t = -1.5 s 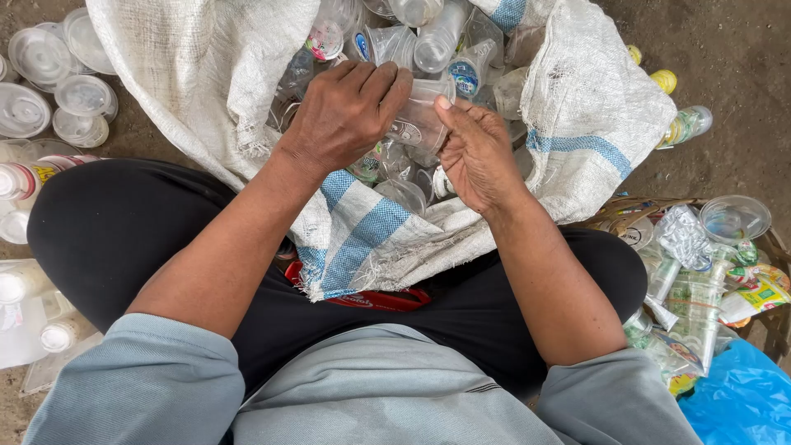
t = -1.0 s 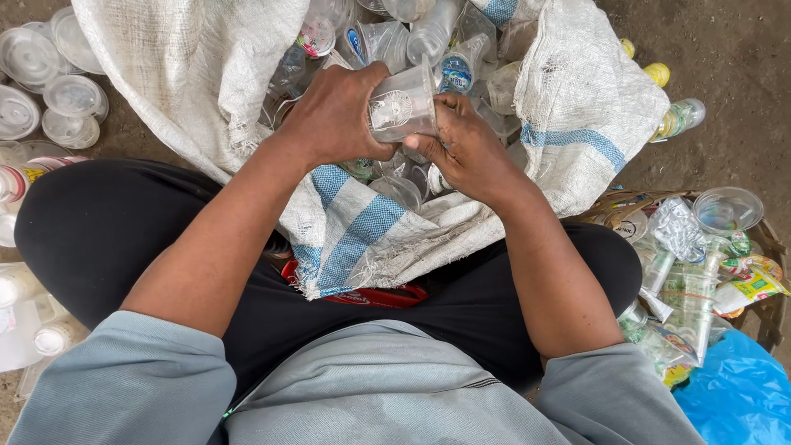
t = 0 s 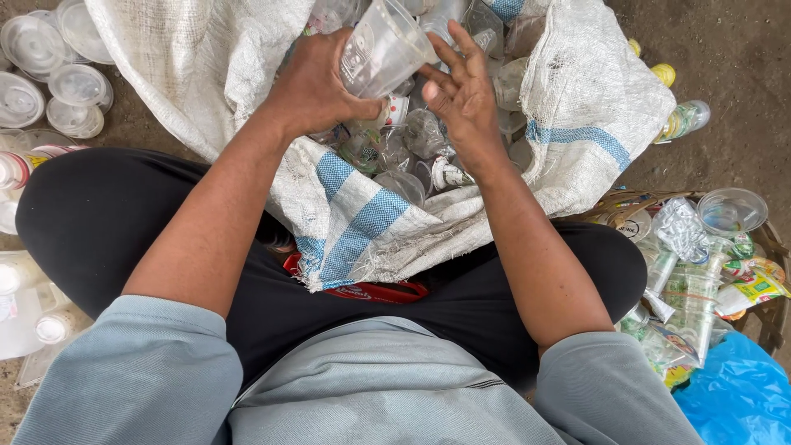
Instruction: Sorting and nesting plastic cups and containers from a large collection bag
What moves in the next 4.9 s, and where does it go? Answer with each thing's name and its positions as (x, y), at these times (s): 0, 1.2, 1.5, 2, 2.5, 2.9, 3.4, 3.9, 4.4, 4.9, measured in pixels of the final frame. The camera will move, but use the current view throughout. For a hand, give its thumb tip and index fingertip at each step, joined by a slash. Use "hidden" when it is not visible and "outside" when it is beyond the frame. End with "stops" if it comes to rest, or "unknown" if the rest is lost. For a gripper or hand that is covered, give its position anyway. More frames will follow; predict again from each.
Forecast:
stack of clear plastic cups: (377, 52) (377, 65) (397, 74) (408, 119) (401, 116) (415, 123) (415, 155) (408, 144) (387, 177) (408, 137)
clear printed plastic cup: hidden (488, 40) (456, 58) (426, 114) (427, 113) (427, 115) (419, 84) (429, 80) (424, 137) (434, 123)
left hand: (373, 109)/(370, 54) (358, 104)/(375, 11) (392, 112)/(405, 19) (416, 156)/(416, 86) (406, 159)/(406, 64) (424, 170)/(429, 78) (392, 89)/(419, 77) (395, 79)/(423, 56) (422, 144)/(412, 125) (411, 196)/(411, 118)
right hand: (422, 90)/(454, 26) (509, 64)/outside (461, 89)/(497, 4) (430, 103)/(410, 30) (525, 62)/outside (498, 72)/(475, 1) (454, 108)/(445, 92) (459, 114)/(454, 105) (416, 189)/(422, 179) (408, 181)/(414, 156)

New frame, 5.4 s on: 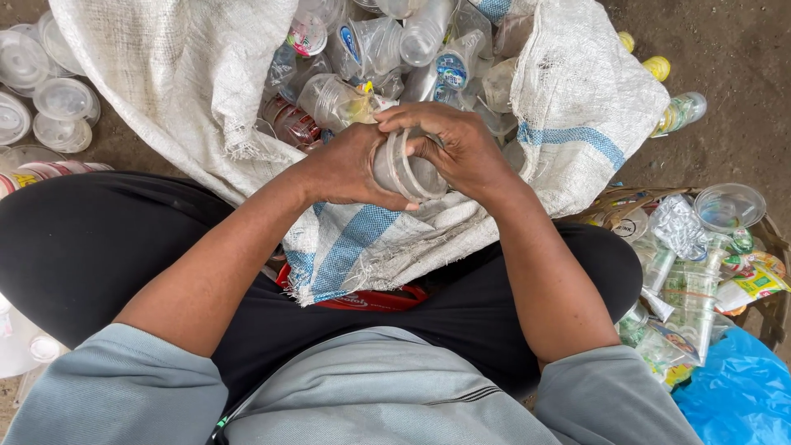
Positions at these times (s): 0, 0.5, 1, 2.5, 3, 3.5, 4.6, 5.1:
stack of clear plastic cups: (398, 164) (397, 185) (384, 181) (323, 98) (343, 103) (282, 136) stops
clear printed plastic cup: (420, 163) (422, 192) (405, 182) (342, 93) (358, 91) hidden hidden hidden
tall clear plastic cup: hidden hidden hidden (420, 85) (445, 65) (419, 94) (392, 110) (393, 134)
purple bendy straw: hidden hidden hidden hidden (450, 56) (421, 120) (417, 136) (381, 147)
left hand: (403, 204)/(410, 158) (401, 237)/(407, 182) (410, 222)/(390, 168) (315, 133)/(297, 54) (340, 119)/(338, 31) (405, 121)/(393, 69) (413, 156)/(392, 70) (403, 181)/(416, 107)
right hand: (398, 147)/(385, 127) (405, 150)/(410, 151) (391, 139)/(392, 143) (426, 103)/(422, 80) (447, 93)/(434, 86) (458, 81)/(458, 54) (395, 155)/(415, 81) (440, 93)/(443, 79)

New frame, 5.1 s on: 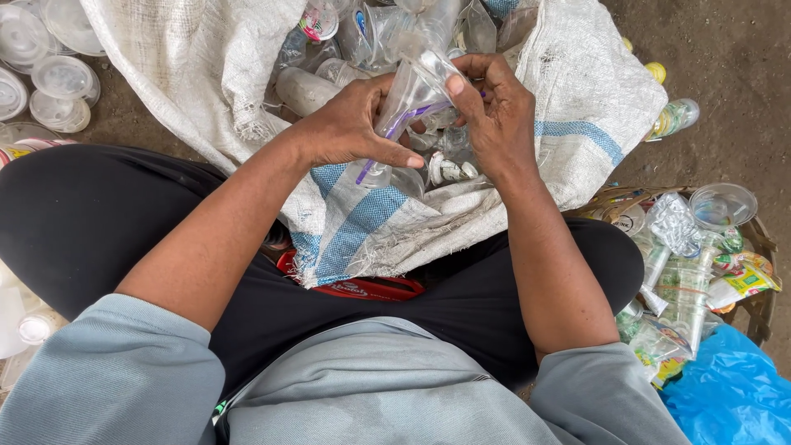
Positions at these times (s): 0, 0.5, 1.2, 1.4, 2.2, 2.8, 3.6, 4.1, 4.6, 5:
tall clear plastic cup: (402, 121) (398, 146) (398, 147) (400, 149) (406, 149) (412, 141) (407, 112) (399, 104) (369, 110) (364, 116)
purple bendy straw: (389, 133) (392, 157) (383, 164) (383, 165) (386, 167) (395, 159) (426, 137) (409, 124) (446, 96) (437, 114)
clear plastic sealing film: hidden hidden hidden hidden hidden hidden (405, 105) (393, 94) (416, 141) (404, 143)
left hand: (410, 168)/(425, 97) (407, 194)/(421, 141) (380, 201)/(391, 167) (381, 201)/(397, 171) (374, 206)/(381, 178) (380, 196)/(382, 171) (395, 182)/(423, 73) (418, 166)/(408, 59) (415, 113)/(437, 84) (402, 103)/(428, 70)
right hand: (452, 81)/(454, 69) (417, 145)/(421, 57) (425, 163)/(423, 96) (428, 163)/(428, 97) (432, 175)/(434, 98) (435, 168)/(437, 87) (441, 121)/(448, 79) (425, 122)/(418, 118) (404, 140)/(426, 142) (403, 144)/(417, 120)

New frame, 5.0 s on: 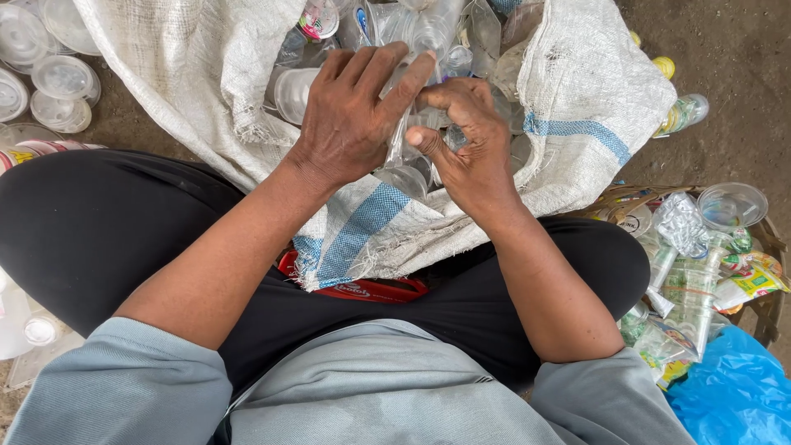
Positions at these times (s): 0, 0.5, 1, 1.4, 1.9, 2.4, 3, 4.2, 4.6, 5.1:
tall clear plastic cup: (358, 105) (396, 108) (406, 138) (408, 126) (406, 140) (395, 166) (348, 133) (357, 148) (358, 135) (401, 149)
purple bendy straw: (436, 103) (425, 126) (426, 157) (432, 146) (433, 161) (422, 190) hidden hidden (298, 143) (356, 121)
clear plastic sealing film: (402, 133) (441, 148) (505, 118) (437, 99) (446, 107) (426, 121) (434, 127) (423, 143) (432, 130) (413, 130)
left hand: (400, 91)/(426, 56) (407, 167)/(419, 60) (387, 197)/(437, 84) (414, 183)/(418, 95) (396, 191)/(414, 125) (384, 209)/(404, 155) (377, 129)/(393, 117) (394, 197)/(402, 125) (380, 146)/(402, 113) (413, 188)/(390, 110)
right hand: (400, 136)/(415, 109) (454, 148)/(467, 141) (512, 78)/(521, 84) (443, 109)/(449, 107) (443, 104)/(449, 109) (458, 114)/(445, 121) (441, 108)/(452, 113) (438, 125)/(432, 136) (428, 111)/(434, 120) (419, 108)/(421, 122)

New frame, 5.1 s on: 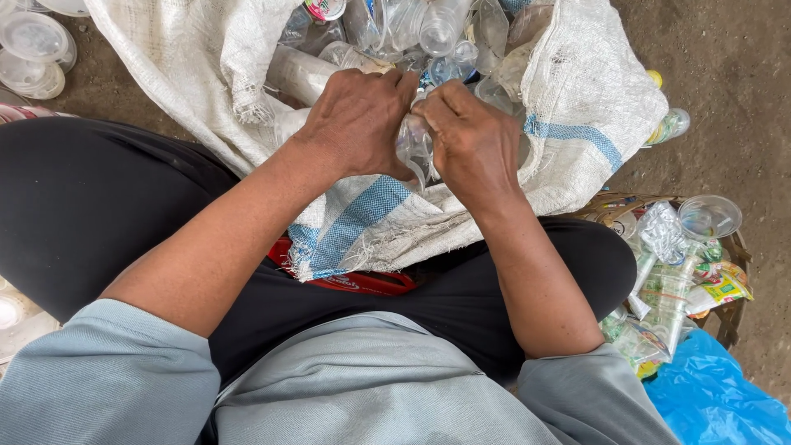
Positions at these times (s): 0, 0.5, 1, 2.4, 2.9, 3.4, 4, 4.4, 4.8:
tall clear plastic cup: (402, 142) (398, 74) (422, 93) (414, 88) (414, 105) stops
purple bendy straw: (357, 109) (420, 93) (452, 113) (536, 22) (318, 20) (147, 128) (203, 189) (222, 198) (229, 202)
clear plastic sealing film: (418, 124) (508, 119) (542, 86) (644, 52) (560, 5) (167, 68) (218, 178) (233, 177) (251, 180)
left hand: (408, 183)/(393, 101) (398, 131)/(388, 37) (418, 163)/(450, 24) (429, 25)/outside unknown
right hand: (426, 102)/(427, 117) (498, 95)/(502, 102) (515, 73)/(514, 54) (639, 24)/(637, 34) outside (171, 67)/(132, 56) (230, 169)/(206, 173) (258, 195)/(216, 169) (269, 182)/(237, 170)

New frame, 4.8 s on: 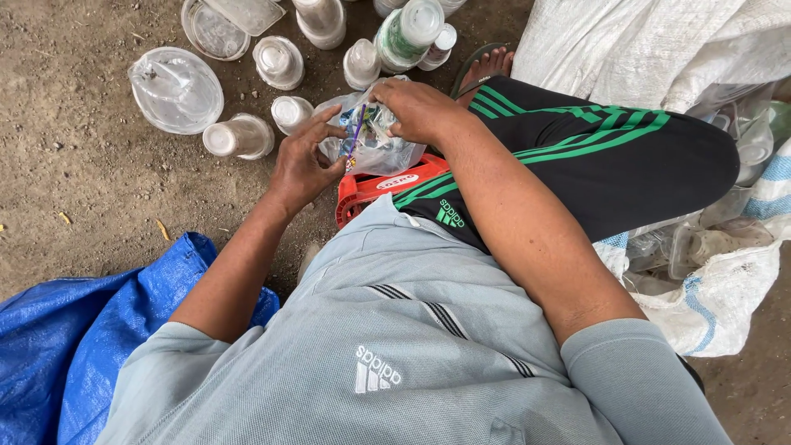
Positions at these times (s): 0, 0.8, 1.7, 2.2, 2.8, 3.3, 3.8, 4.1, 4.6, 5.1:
tall clear plastic cup: (641, 184) (641, 184) (649, 140) (691, 186) (680, 188) (668, 210) (645, 191) (699, 147) (705, 142) (722, 148)
tall clear plastic cup: hidden hidden hidden hidden (660, 179) (655, 194) (730, 208) (705, 214) (598, 174) (625, 190)
left hand: (342, 162)/(342, 140) (539, 124)/(564, 84) (563, 185)/(623, 90) (610, 185)/(666, 159) (613, 205)/(658, 162) (606, 233)/(634, 192) (589, 212)/(624, 141) (691, 132)/(659, 69) (691, 112)/(659, 73) (684, 136)/(675, 28)
right hand: (399, 133)/(377, 102) (613, 150)/(641, 124) (649, 142)/(663, 148) (665, 203)/(616, 187) (611, 208)/(641, 198) (667, 211)/(657, 219) (785, 236)/(763, 222) (763, 220)/(755, 207) (644, 165)/(604, 144) (624, 180)/(697, 157)

